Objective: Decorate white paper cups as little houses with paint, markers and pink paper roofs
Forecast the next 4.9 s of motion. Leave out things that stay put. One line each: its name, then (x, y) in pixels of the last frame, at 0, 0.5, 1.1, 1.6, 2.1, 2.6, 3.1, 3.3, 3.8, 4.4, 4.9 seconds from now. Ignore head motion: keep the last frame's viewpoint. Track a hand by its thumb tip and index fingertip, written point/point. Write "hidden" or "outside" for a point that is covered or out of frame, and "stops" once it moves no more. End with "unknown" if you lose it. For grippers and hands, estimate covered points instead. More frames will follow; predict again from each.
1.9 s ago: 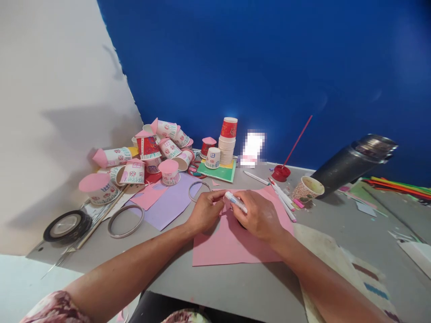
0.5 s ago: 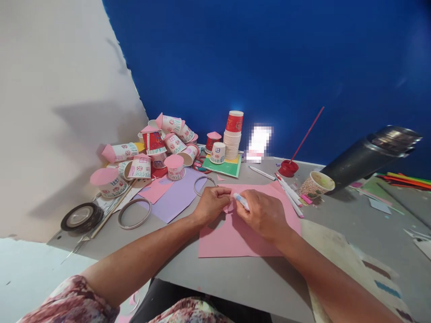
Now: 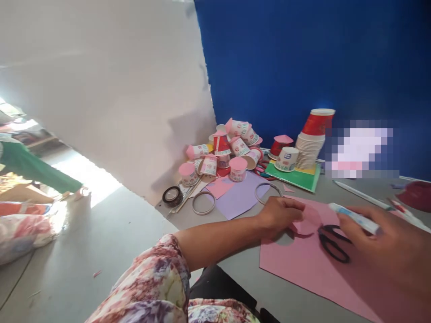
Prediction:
white glue stick: (333, 215) (344, 213) (330, 217) (332, 218) (330, 215) (333, 215) (354, 207) (357, 207) (352, 210) (349, 208) (360, 210)
pink paper circle: (306, 219) (301, 212) (304, 216) (307, 217) (311, 220) (308, 216) (305, 220) (308, 218) (305, 210) (312, 217) (321, 230)
left hand: (303, 218)/(309, 212) (309, 211)/(308, 206) (314, 212)/(318, 206) (315, 214)/(320, 215) (317, 217)/(321, 213) (313, 212)/(313, 212) (309, 204)/(308, 205) (310, 213)/(313, 205) (303, 210)/(298, 192) (319, 211)/(309, 211) (323, 227)/(318, 210)

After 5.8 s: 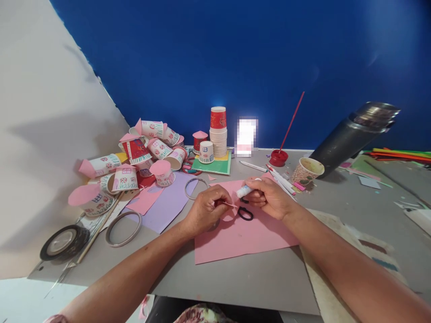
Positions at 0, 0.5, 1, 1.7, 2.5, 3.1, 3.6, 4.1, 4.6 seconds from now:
white glue stick: (248, 188) (243, 195) (250, 197) (248, 197) (245, 208) (241, 182) (248, 180) (249, 180) (245, 186)
pink paper circle: (230, 205) (231, 208) (235, 211) (236, 214) (235, 215) (222, 196) (231, 193) (232, 194) (230, 201)
left hand: (228, 204)/(231, 206) (235, 207)/(225, 211) (235, 211)/(223, 219) (238, 213)/(227, 222) (240, 215)/(226, 223) (222, 189)/(208, 196) (226, 196)/(222, 198) (225, 193)/(224, 195) (228, 195)/(226, 198)
right hand: (244, 182)/(249, 191) (236, 192)/(240, 198) (243, 197)/(247, 201) (238, 196)/(244, 200) (239, 213)/(243, 213) (234, 190)/(233, 178) (239, 187)/(238, 177) (240, 189)/(239, 177) (238, 193)/(234, 181)

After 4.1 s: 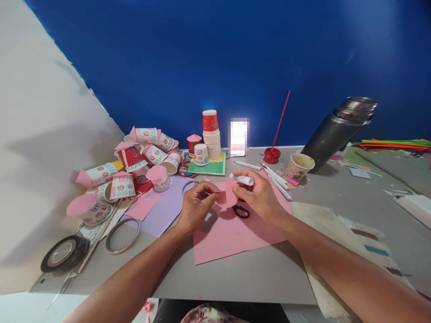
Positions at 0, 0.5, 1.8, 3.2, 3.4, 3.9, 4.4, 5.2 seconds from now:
white glue stick: (242, 179) (239, 185) (235, 189) (237, 188) (237, 187) (240, 180) (243, 178) (245, 177)
pink paper circle: (226, 194) (225, 202) (222, 203) (224, 201) (225, 204) (222, 204) (229, 195) (205, 187)
left hand: (219, 193)/(218, 196) (223, 196)/(221, 199) (222, 196)/(219, 204) (221, 194)/(218, 204) (220, 190)/(221, 202) (221, 198)/(216, 205) (212, 186)/(216, 196) (210, 181)/(206, 193)
right hand: (234, 189)/(233, 177) (232, 193)/(228, 181) (229, 198)/(224, 187) (231, 196)/(227, 185) (232, 197)/(226, 186) (234, 186)/(230, 178) (234, 189)/(233, 177) (239, 178)/(232, 180)

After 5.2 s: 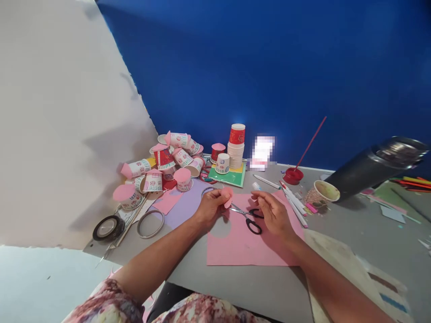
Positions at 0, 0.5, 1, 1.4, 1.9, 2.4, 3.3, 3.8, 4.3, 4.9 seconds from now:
white glue stick: (266, 195) (268, 196) (273, 212) (268, 210) (265, 210) (263, 209) (262, 211) (265, 207) (260, 211) (273, 183)
pink paper circle: (227, 196) (242, 200) (247, 199) (246, 205) (245, 207) (245, 208) (244, 212) (246, 206) (246, 209) (232, 194)
left hand: (233, 193)/(227, 202) (234, 196)/(241, 194) (240, 199)/(245, 195) (244, 196)/(243, 202) (247, 200)/(243, 208) (245, 202)/(239, 212) (247, 202)/(247, 208) (243, 200)/(243, 205) (243, 203)/(248, 206) (235, 190)/(231, 185)
right hand: (260, 195)/(252, 194) (256, 198)/(264, 199) (257, 201)/(256, 203) (252, 201)/(254, 206) (249, 201)/(255, 211) (250, 203)/(256, 213) (249, 205)/(255, 215) (251, 201)/(256, 210) (251, 202)/(251, 210) (265, 182)/(265, 192)

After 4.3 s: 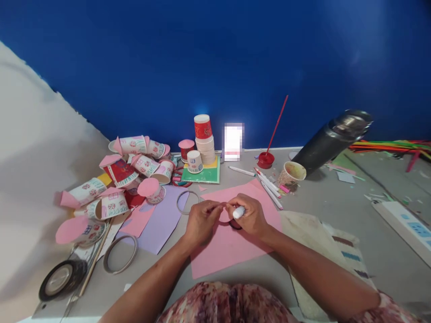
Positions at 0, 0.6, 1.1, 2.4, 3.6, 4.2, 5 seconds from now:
white glue stick: (238, 212) (247, 179) (247, 155) (247, 158) (232, 201) (227, 207) (228, 205)
pink paper circle: (224, 213) (208, 199) (207, 205) (204, 199) (210, 205) (212, 203) (219, 208)
left hand: (221, 207)/(226, 208) (209, 195)/(205, 189) (210, 198)/(207, 193) (207, 197)/(207, 192) (211, 205)/(210, 202) (214, 210)/(217, 201) (222, 206)/(228, 209)
right hand: (228, 204)/(230, 212) (238, 180)/(241, 189) (241, 160)/(243, 163) (243, 161)/(247, 161) (227, 205)/(227, 203) (224, 211)/(223, 203) (225, 206)/(228, 202)

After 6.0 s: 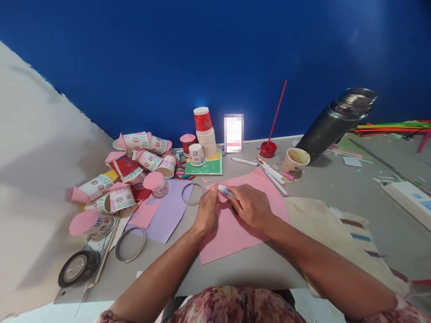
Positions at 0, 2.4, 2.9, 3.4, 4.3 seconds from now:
right hand: (228, 194)/(226, 190) (230, 192)/(225, 187) (231, 193)/(226, 188) (234, 193)/(227, 188) (234, 184)/(238, 191)

